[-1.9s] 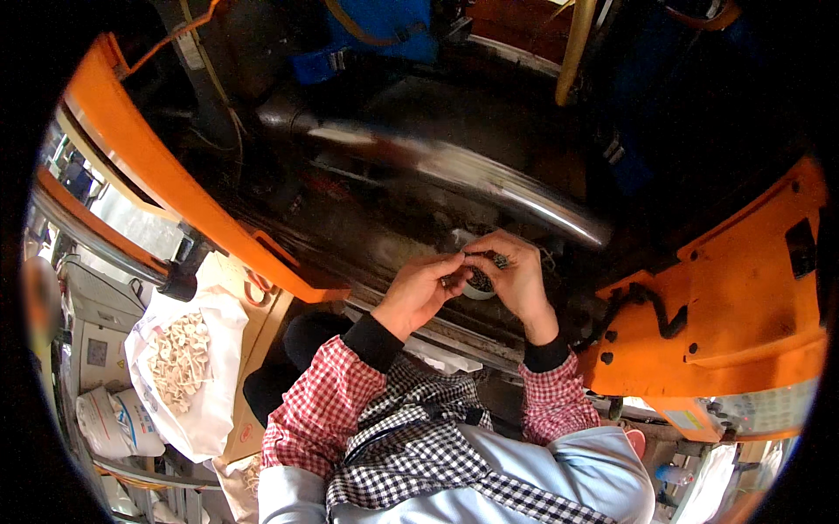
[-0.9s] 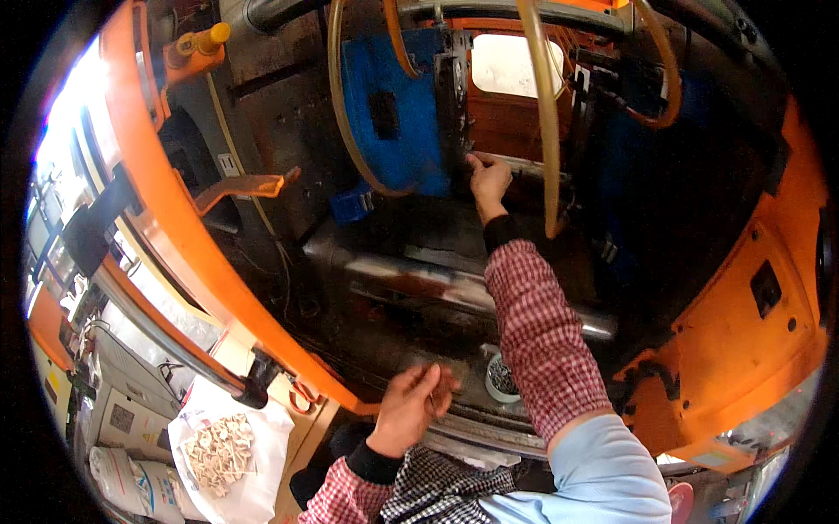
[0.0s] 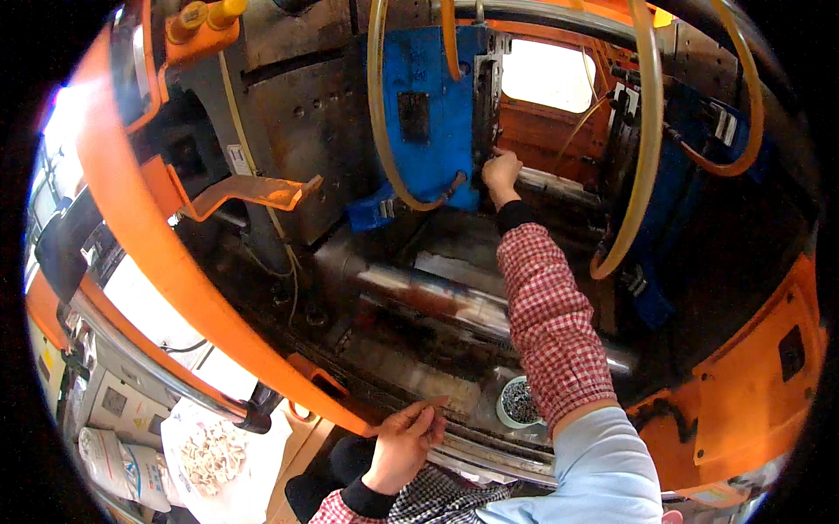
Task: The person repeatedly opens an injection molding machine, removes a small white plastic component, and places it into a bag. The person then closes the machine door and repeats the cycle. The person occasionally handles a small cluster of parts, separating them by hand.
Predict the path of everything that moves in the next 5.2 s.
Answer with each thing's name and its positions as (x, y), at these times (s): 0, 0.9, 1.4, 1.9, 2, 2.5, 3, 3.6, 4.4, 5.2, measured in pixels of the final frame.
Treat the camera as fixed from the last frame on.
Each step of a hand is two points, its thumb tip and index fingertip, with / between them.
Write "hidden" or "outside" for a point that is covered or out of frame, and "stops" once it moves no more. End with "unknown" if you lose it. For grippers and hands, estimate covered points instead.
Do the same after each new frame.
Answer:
left hand: (433, 407)/(447, 403) (421, 355)/(447, 375) (437, 396)/(454, 393) (432, 401)/(452, 400) (432, 403)/(451, 400) (432, 394)/(447, 395) (414, 374)/(445, 379) (426, 404)/(449, 412) (438, 410)/(450, 404) (388, 392)/(423, 390)
right hand: (499, 155)/(499, 149) (443, 368)/(443, 361) (509, 130)/(511, 132) (503, 125)/(506, 126) (502, 125)/(506, 125) (504, 151)/(507, 142) (438, 381)/(434, 372) (513, 102)/(516, 103) (505, 120)/(503, 103) (445, 276)/(439, 272)

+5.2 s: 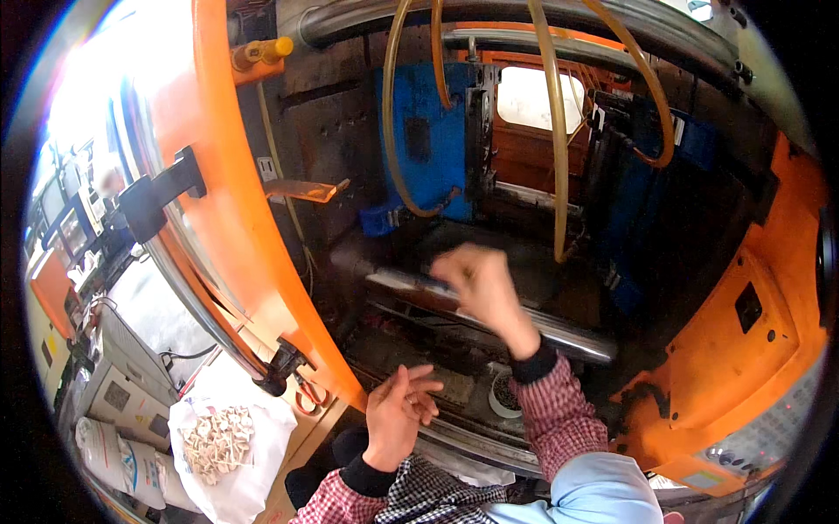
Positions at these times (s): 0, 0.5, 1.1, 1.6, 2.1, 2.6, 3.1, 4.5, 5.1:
orange sliding machine door with windows: (229, 242) (229, 242) (229, 242) (229, 242) (229, 242) (229, 242) (229, 242) (419, 345) (313, 310)
left hand: (396, 368)/(427, 369) (411, 402)/(435, 414) (417, 404)/(439, 412) (419, 411)/(444, 423) (418, 419)/(439, 431) (422, 422)/(440, 436) (308, 421)/(265, 402) (652, 516)/(663, 477) outside/(675, 474)
right hand: (447, 268)/(442, 265) (503, 100)/(507, 102) (497, 115)/(497, 101) (507, 144)/(508, 124) (510, 158)/(506, 142) (504, 172)/(503, 165) (493, 178)/(496, 173) (392, 506)/(404, 501) (324, 472)/(328, 467)

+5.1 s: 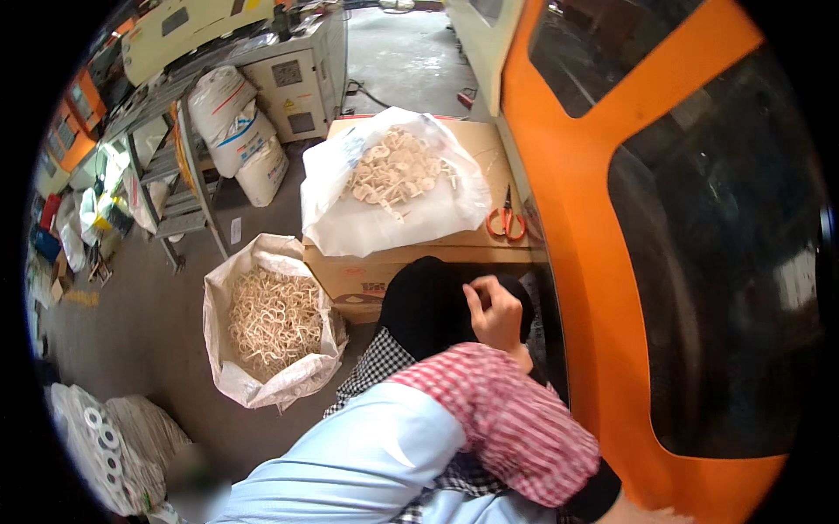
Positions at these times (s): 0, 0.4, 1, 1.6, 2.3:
white plastic sprue with round parts: hidden (380, 187) (390, 240) (340, 275) (368, 311)
small white plastic disc part: hidden hidden (415, 281) (390, 305) (390, 224)
left hand: outside (417, 317)/(426, 323) (385, 263)/(389, 259) (348, 292)/(354, 292) (356, 308)/(354, 290)
right hand: (464, 288)/(471, 288) (373, 201)/(381, 194) (405, 227)/(398, 230) (389, 313)/(378, 296) (389, 210)/(386, 230)

